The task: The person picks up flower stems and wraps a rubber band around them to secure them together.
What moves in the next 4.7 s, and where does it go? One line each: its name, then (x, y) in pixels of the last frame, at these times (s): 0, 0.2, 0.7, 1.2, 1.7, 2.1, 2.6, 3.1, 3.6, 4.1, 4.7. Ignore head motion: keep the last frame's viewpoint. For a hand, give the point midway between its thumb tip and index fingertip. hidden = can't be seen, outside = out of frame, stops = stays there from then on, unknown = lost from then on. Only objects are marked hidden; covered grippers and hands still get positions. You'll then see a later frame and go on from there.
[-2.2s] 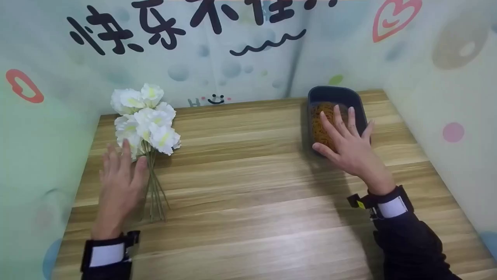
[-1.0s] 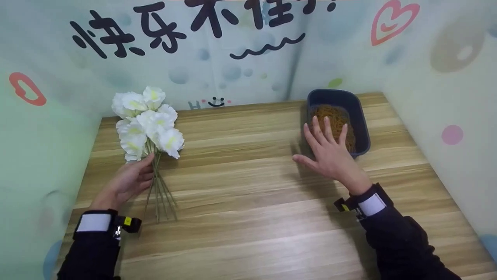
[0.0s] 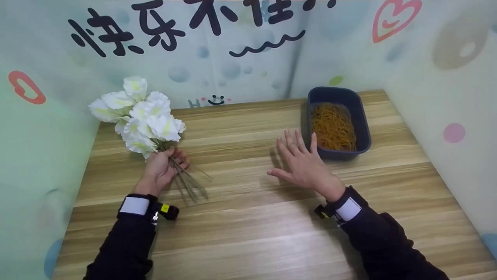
bunch of white artificial flowers: (146, 126) (142, 123) (131, 128) (157, 135) (163, 146) (168, 148) (163, 148) (159, 150) (154, 150) stops
left hand: (174, 142) (169, 138) (179, 136) (217, 149) (217, 150) (210, 146) (207, 148) (205, 148) (199, 147) stops
right hand: (272, 149) (267, 150) (245, 165) (243, 168) (246, 173) (252, 181) (249, 183) (251, 183) (267, 163) (315, 118) (326, 120)

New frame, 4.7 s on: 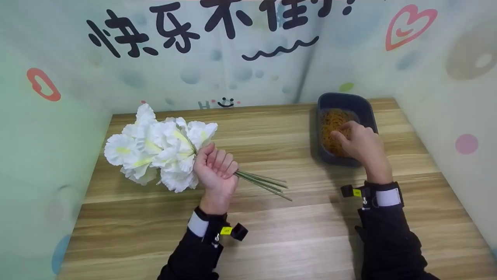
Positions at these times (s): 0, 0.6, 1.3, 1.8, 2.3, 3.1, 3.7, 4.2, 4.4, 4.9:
tan rubber band: hidden hidden hidden (335, 141) (332, 132) (301, 156) (298, 180) (290, 190) (285, 186) (282, 181)
right hand: (336, 126) (329, 137) (328, 141) (334, 133) (333, 123) (305, 145) (295, 169) (289, 177) (282, 174) (279, 170)

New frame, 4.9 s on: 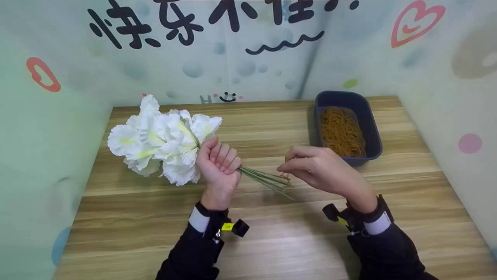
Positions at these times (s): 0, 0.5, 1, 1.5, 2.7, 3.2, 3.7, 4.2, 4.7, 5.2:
bunch of white artificial flowers: (169, 143) (173, 142) (179, 140) (179, 140) (175, 142) (170, 144) (158, 151) (158, 150) (167, 146) (183, 134)
tan rubber band: (284, 177) (283, 176) (276, 176) (266, 171) (253, 179) (250, 181) (252, 180) (254, 184) (263, 176) (273, 177)
left hand: (214, 144) (216, 144) (220, 145) (221, 145) (217, 145) (212, 145) (204, 145) (205, 145) (213, 145) (224, 148)
right hand: (282, 166) (278, 163) (272, 162) (269, 165) (253, 183) (249, 189) (243, 193) (254, 196) (269, 172) (280, 153)

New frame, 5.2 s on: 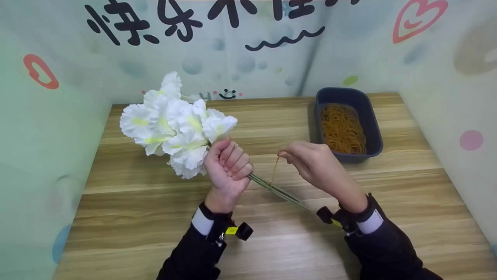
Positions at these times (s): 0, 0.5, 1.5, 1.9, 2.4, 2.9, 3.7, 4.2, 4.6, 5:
bunch of white artificial flowers: (182, 131) (184, 133) (157, 136) (138, 138) (142, 137) (158, 132) (168, 135) (164, 138) (161, 141) (153, 141)
tan rubber band: (273, 174) (272, 177) (246, 182) (238, 181) (247, 178) (259, 178) (262, 173) (256, 169) (254, 162) (252, 164)
left hand: (224, 145) (226, 147) (200, 142) (184, 141) (193, 142) (205, 143) (209, 144) (205, 140) (204, 134) (202, 134)
right hand: (280, 150) (270, 151) (250, 188) (238, 204) (252, 192) (269, 167) (269, 154) (254, 163) (250, 171) (252, 179)

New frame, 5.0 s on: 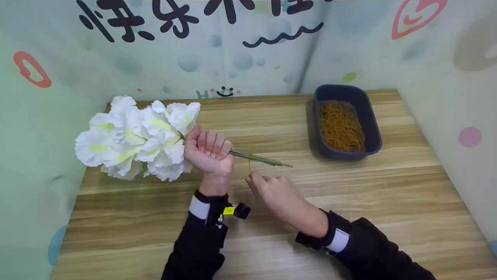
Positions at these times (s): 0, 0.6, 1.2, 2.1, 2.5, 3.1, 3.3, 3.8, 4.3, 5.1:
bunch of white artificial flowers: (149, 141) (141, 139) (133, 135) (165, 132) (153, 138) (139, 143) (138, 142) (131, 142) (130, 130) (147, 123)
tan rubber band: (250, 163) (250, 165) (255, 160) (270, 164) (256, 163) (244, 162) (243, 162) (246, 160) (251, 161) (258, 167)
left hand: (199, 132) (198, 133) (199, 133) (214, 138) (202, 136) (187, 134) (186, 133) (186, 133) (193, 134) (197, 134)
right hand: (250, 178) (253, 185) (274, 167) (272, 143) (247, 169) (241, 179) (242, 179) (253, 175) (265, 167) (281, 163)

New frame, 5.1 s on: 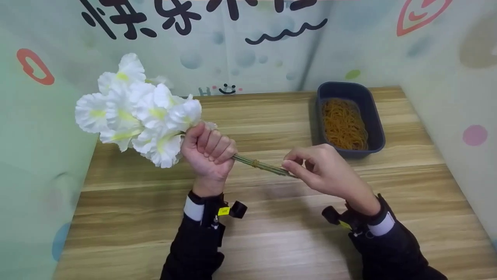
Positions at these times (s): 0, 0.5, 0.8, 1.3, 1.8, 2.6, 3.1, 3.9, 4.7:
bunch of white artificial flowers: (149, 121) (138, 128) (139, 126) (146, 122) (154, 114) (175, 116) (184, 124) (167, 131) (168, 132)
tan rubber band: (260, 165) (257, 162) (257, 160) (259, 163) (262, 170) (269, 173) (276, 176) (269, 165) (266, 165)
left hand: (199, 132) (190, 132) (191, 131) (196, 131) (203, 131) (218, 132) (226, 136) (216, 133) (216, 133)
right hand: (284, 161) (286, 167) (287, 165) (289, 164) (291, 173) (281, 166) (274, 165) (289, 132) (261, 151)

